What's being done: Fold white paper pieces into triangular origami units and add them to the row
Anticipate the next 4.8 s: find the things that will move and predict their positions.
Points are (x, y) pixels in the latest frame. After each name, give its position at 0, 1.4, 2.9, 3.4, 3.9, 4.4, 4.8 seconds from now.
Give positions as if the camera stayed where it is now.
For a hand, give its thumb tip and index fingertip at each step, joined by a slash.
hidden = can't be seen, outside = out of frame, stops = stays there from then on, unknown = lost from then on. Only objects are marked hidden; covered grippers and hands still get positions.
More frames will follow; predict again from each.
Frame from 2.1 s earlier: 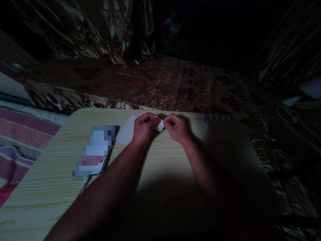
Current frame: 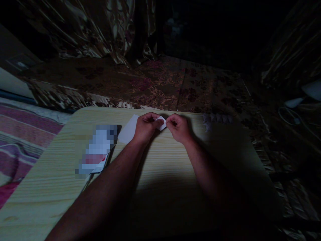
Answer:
right hand: (168, 122)/(167, 123) (168, 123)/(167, 124) (169, 118)/(169, 117) (168, 120)/(169, 116) (170, 117)/(171, 121) stops

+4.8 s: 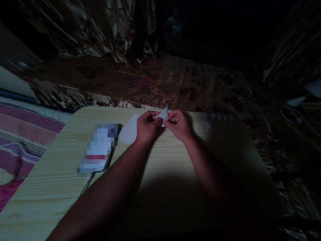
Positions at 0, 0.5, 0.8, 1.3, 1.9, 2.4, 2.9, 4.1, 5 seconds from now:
small folded white paper piece: (164, 116) (166, 116) (168, 118) (167, 122) (168, 125) (167, 121) (167, 121) (168, 125) (169, 122)
left hand: (162, 118)/(161, 115) (162, 117)/(160, 116) (165, 119)/(163, 117) (164, 119)/(164, 117) (165, 120)/(165, 118) (163, 118)/(162, 116) (163, 118)/(162, 116) (169, 122)/(166, 124) (166, 121)/(165, 121)
right hand: (164, 122)/(170, 118) (171, 114)/(171, 111) (170, 116)/(170, 115) (171, 119)/(168, 116) (175, 120)/(170, 119) (169, 118)/(169, 120) (170, 117)/(170, 121) (171, 117)/(174, 119) (175, 113)/(177, 114)

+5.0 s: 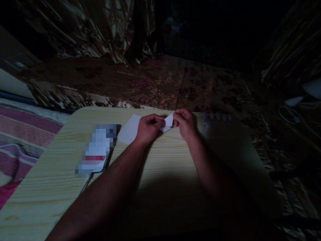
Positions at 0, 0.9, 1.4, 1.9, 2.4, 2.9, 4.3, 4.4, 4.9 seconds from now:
right hand: (174, 114)/(176, 114) (169, 118)/(171, 119) (169, 118)/(171, 120) (168, 119)/(170, 120) (169, 118)/(170, 120) (167, 119)/(170, 122) (166, 120)/(166, 120) stops

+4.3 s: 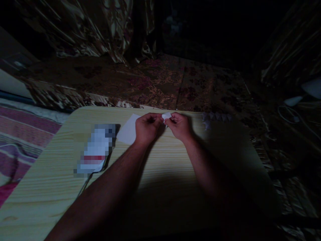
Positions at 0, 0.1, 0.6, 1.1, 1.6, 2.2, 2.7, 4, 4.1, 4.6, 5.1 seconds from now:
small folded white paper piece: (166, 117) (166, 117) (167, 117) (165, 117) (163, 118) (163, 119) (163, 119) hidden hidden (161, 122) (161, 122)

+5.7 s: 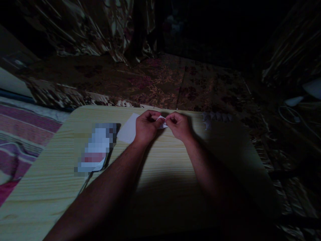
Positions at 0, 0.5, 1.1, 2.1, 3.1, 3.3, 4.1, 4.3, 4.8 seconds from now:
left hand: (164, 119)/(160, 115) (165, 117)/(162, 118) (162, 119)/(161, 119) (162, 119)/(160, 120) (164, 121)/(162, 122) (160, 115)/(162, 120) (167, 123)/(165, 116) (168, 126)/(167, 117) (168, 122)/(164, 121)

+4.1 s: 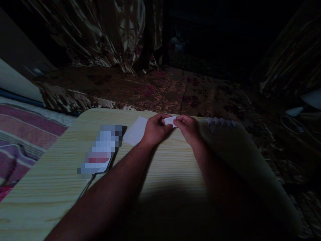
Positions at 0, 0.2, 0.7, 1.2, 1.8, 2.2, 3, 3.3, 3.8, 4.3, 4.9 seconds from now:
left hand: (173, 126)/(171, 118) (175, 128)/(173, 120) (175, 124)/(171, 123) (175, 123)/(171, 124) (175, 122)/(171, 123) (174, 122)/(171, 124) (171, 120)/(170, 122) (171, 121)/(170, 122) stops

